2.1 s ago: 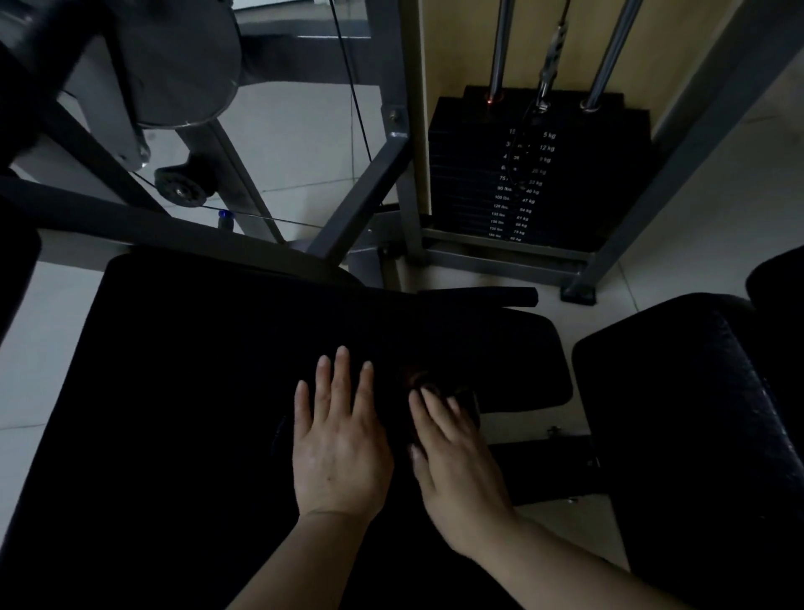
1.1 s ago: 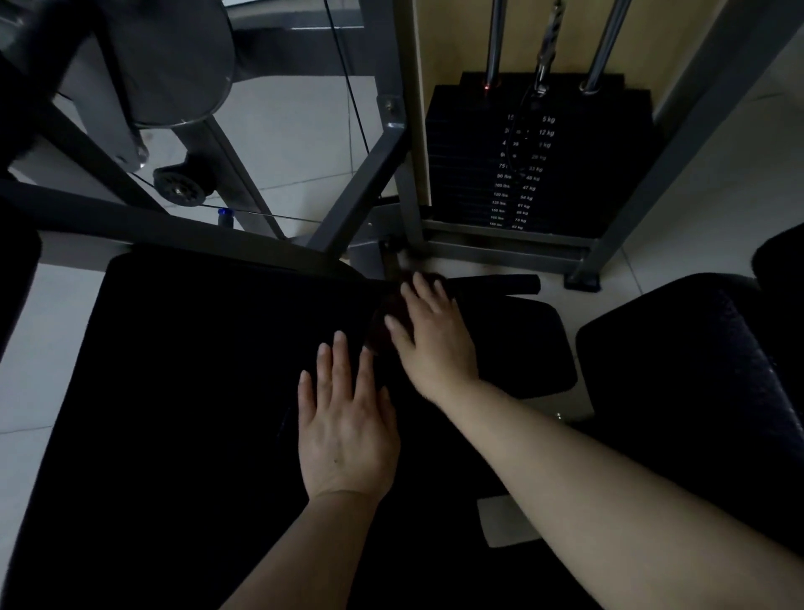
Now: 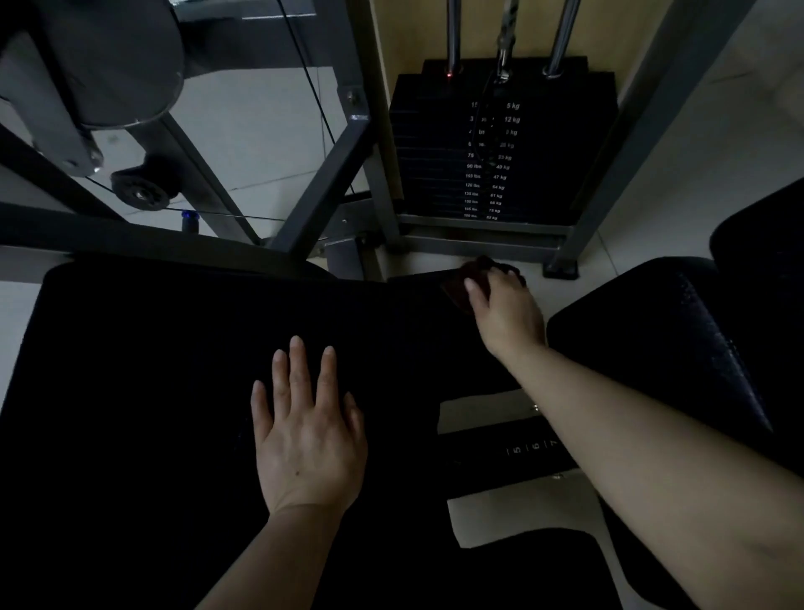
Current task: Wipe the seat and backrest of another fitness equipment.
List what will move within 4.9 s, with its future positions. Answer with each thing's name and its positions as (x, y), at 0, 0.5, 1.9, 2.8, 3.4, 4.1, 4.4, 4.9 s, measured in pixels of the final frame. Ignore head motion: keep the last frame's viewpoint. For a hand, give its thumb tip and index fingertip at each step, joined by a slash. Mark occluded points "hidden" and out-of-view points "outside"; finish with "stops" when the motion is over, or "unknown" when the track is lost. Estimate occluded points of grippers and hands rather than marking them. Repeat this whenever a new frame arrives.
dark brown cleaning cloth: (477, 282) (501, 342) (274, 333) (272, 301) (252, 472) (256, 587) (269, 360) (249, 361)
left hand: (346, 394)/(321, 350) (345, 395)/(320, 353) (188, 473)/(178, 420) (187, 465)/(172, 418) (170, 475)/(166, 419) (162, 468)/(160, 419) (176, 476)/(180, 424) (181, 479)/(186, 423)
right hand: (473, 279)/(486, 275) (510, 322)/(508, 298) (285, 351)/(272, 316) (242, 339)/(255, 289) (235, 554)/(230, 508) outside (267, 385)/(276, 339) (258, 396)/(248, 342)

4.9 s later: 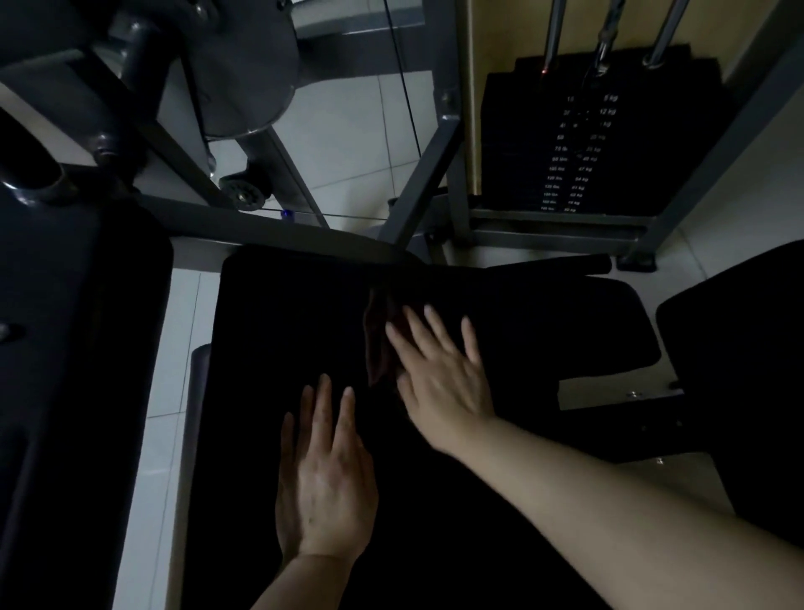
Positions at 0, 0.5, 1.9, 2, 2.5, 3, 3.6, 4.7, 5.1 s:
dark brown cleaning cloth: (392, 337) (397, 369) (435, 418) (429, 511) (449, 314) (447, 338) (429, 435) (400, 297) (409, 455)
left hand: (351, 433)/(344, 388) (353, 434)/(346, 391) (352, 432)/(341, 389) (353, 432)/(341, 388) (352, 430)/(340, 387) (351, 431)/(340, 387) (349, 432)/(339, 388) (349, 429)/(340, 387) (348, 505)/(334, 451)
right hand: (402, 368)/(389, 321) (416, 405)/(401, 368) (452, 471)/(435, 433) (455, 585)/(433, 533) (462, 351)/(457, 325) (454, 366)/(445, 328) (401, 548)/(402, 481) (388, 317)/(395, 282) (399, 533)/(393, 470)

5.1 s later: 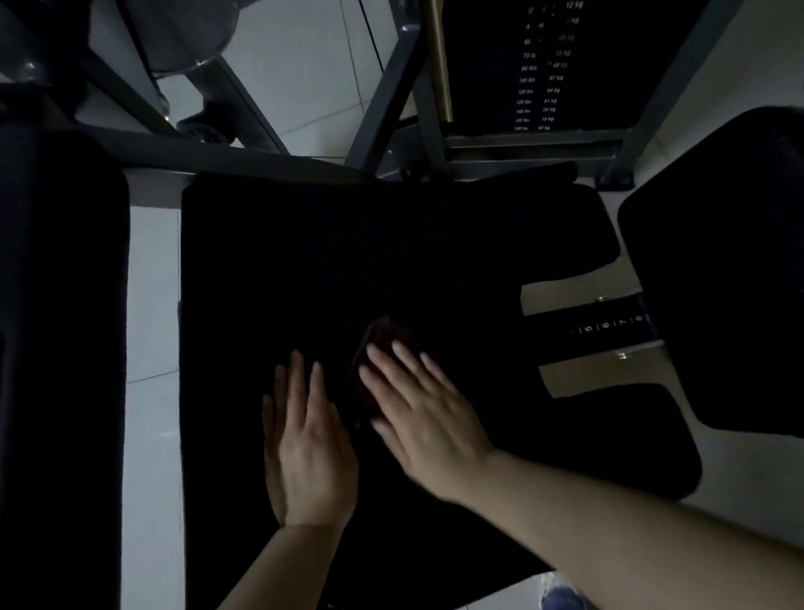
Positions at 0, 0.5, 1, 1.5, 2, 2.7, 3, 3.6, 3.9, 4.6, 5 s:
dark brown cleaning cloth: (381, 358) (414, 397) (392, 256) (456, 283) (490, 418) (434, 395) (408, 394) (387, 403) (444, 446) (538, 388) (543, 399)
left hand: (325, 401)/(310, 360) (334, 408)/(311, 369) (337, 411)/(312, 368) (340, 408)/(316, 366) (340, 406)/(325, 365) (370, 459)/(379, 437) (374, 477)/(385, 449) (360, 512)/(363, 474) (362, 512)/(364, 479) (451, 459)/(445, 435) (478, 468)/(478, 446)
right hand: (374, 422)/(367, 374) (413, 471)/(403, 416) (380, 278)/(394, 237) (453, 299)/(462, 266) (477, 455)/(482, 406) (420, 436)/(418, 387) (401, 446)/(396, 394) (379, 442)/(385, 386) (441, 495)/(430, 436) (544, 373)/(552, 341) (527, 439)/(520, 395)

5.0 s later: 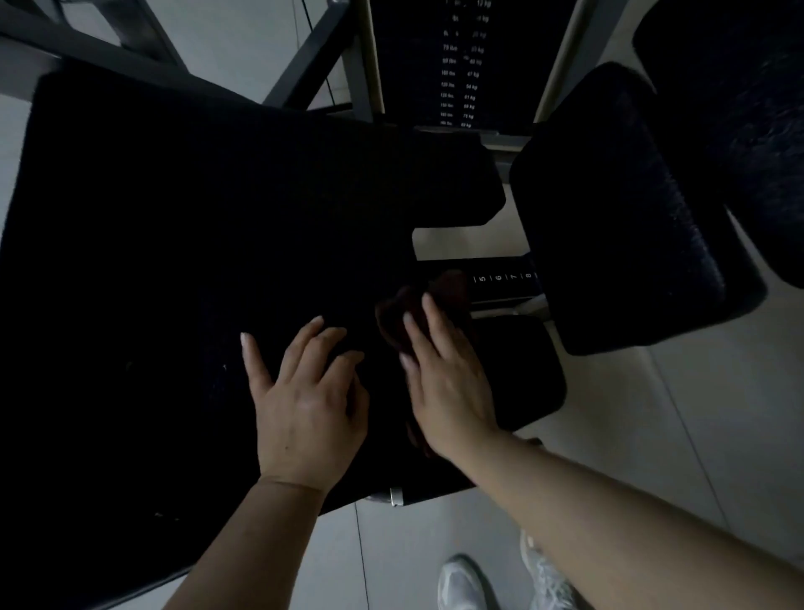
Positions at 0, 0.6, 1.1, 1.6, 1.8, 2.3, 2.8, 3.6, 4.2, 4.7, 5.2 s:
dark brown cleaning cloth: (423, 314) (502, 326) (502, 329) (463, 326) (485, 379) (516, 314) (405, 347) (166, 231) (191, 231) (199, 221) (222, 101)
left hand: (350, 372)/(353, 355) (402, 400)/(402, 375) (397, 379)/(391, 347) (404, 373)/(387, 323) (405, 372)/(389, 317) (404, 370)/(389, 314) (310, 374)/(308, 311) (164, 332)/(159, 274) (247, 265)/(233, 257) (265, 263)/(238, 242) (270, 109)/(257, 102)
right hand: (403, 348)/(405, 316) (500, 315)/(511, 298) (510, 304)/(516, 305) (452, 323)/(459, 320) (477, 418)/(483, 382) (530, 344)/(528, 304) (405, 417)/(412, 362) (211, 208)/(175, 232) (289, 203)/(296, 181) (288, 190)/(310, 166) (297, 191)/(314, 170)

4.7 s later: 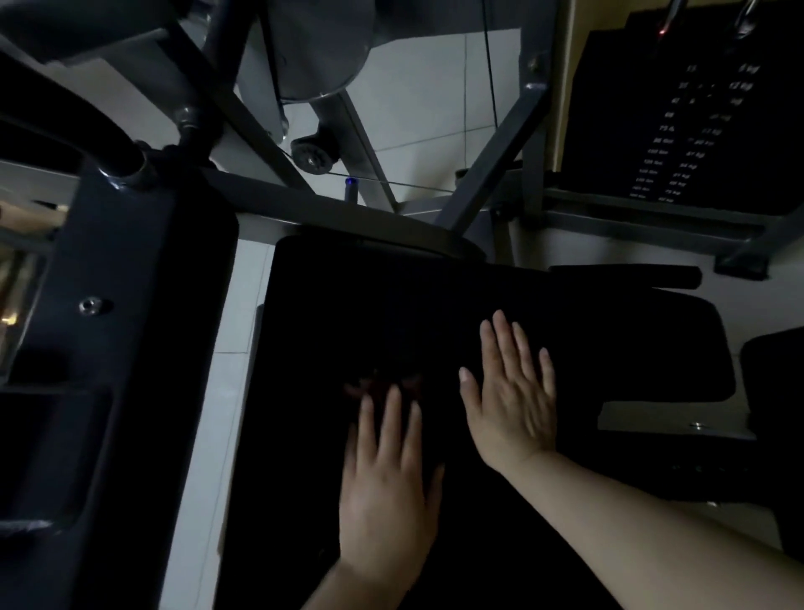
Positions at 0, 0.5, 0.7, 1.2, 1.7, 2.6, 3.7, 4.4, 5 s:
dark brown cleaning cloth: (383, 396) (412, 252) (401, 292) (414, 244) (413, 259) (361, 294) (376, 262) (356, 296) (344, 250)
left hand: (440, 463)/(413, 414) (457, 266)/(443, 246) (426, 333)/(418, 320) (454, 246)/(425, 235) (449, 274)/(423, 250) (412, 314)/(381, 293) (416, 285)/(380, 242) (406, 302)/(370, 284) (385, 263)/(360, 239)
right hand: (467, 366)/(489, 326) (474, 363)/(492, 326) (475, 366)/(489, 325) (474, 365)/(489, 327) (481, 362)/(488, 326) (474, 320)/(498, 289) (474, 319)/(499, 284) (457, 341)/(454, 318) (423, 317)/(427, 294)

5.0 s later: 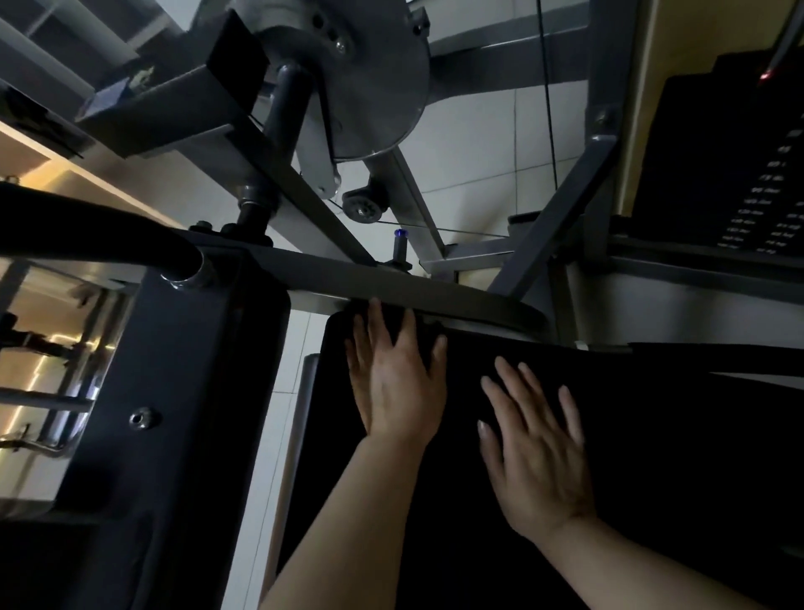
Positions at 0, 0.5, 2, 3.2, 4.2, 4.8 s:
dark brown cleaning cloth: (396, 327) (422, 313) (381, 346) (327, 509) outside outside
left hand: (440, 343)/(412, 313) (457, 323)/(441, 294) (444, 363)/(424, 324) (354, 484)/(299, 457) outside outside
right hand: (485, 413)/(487, 379) (491, 413)/(493, 375) (448, 484)/(454, 434) (423, 591)/(428, 500) outside outside/(443, 592)

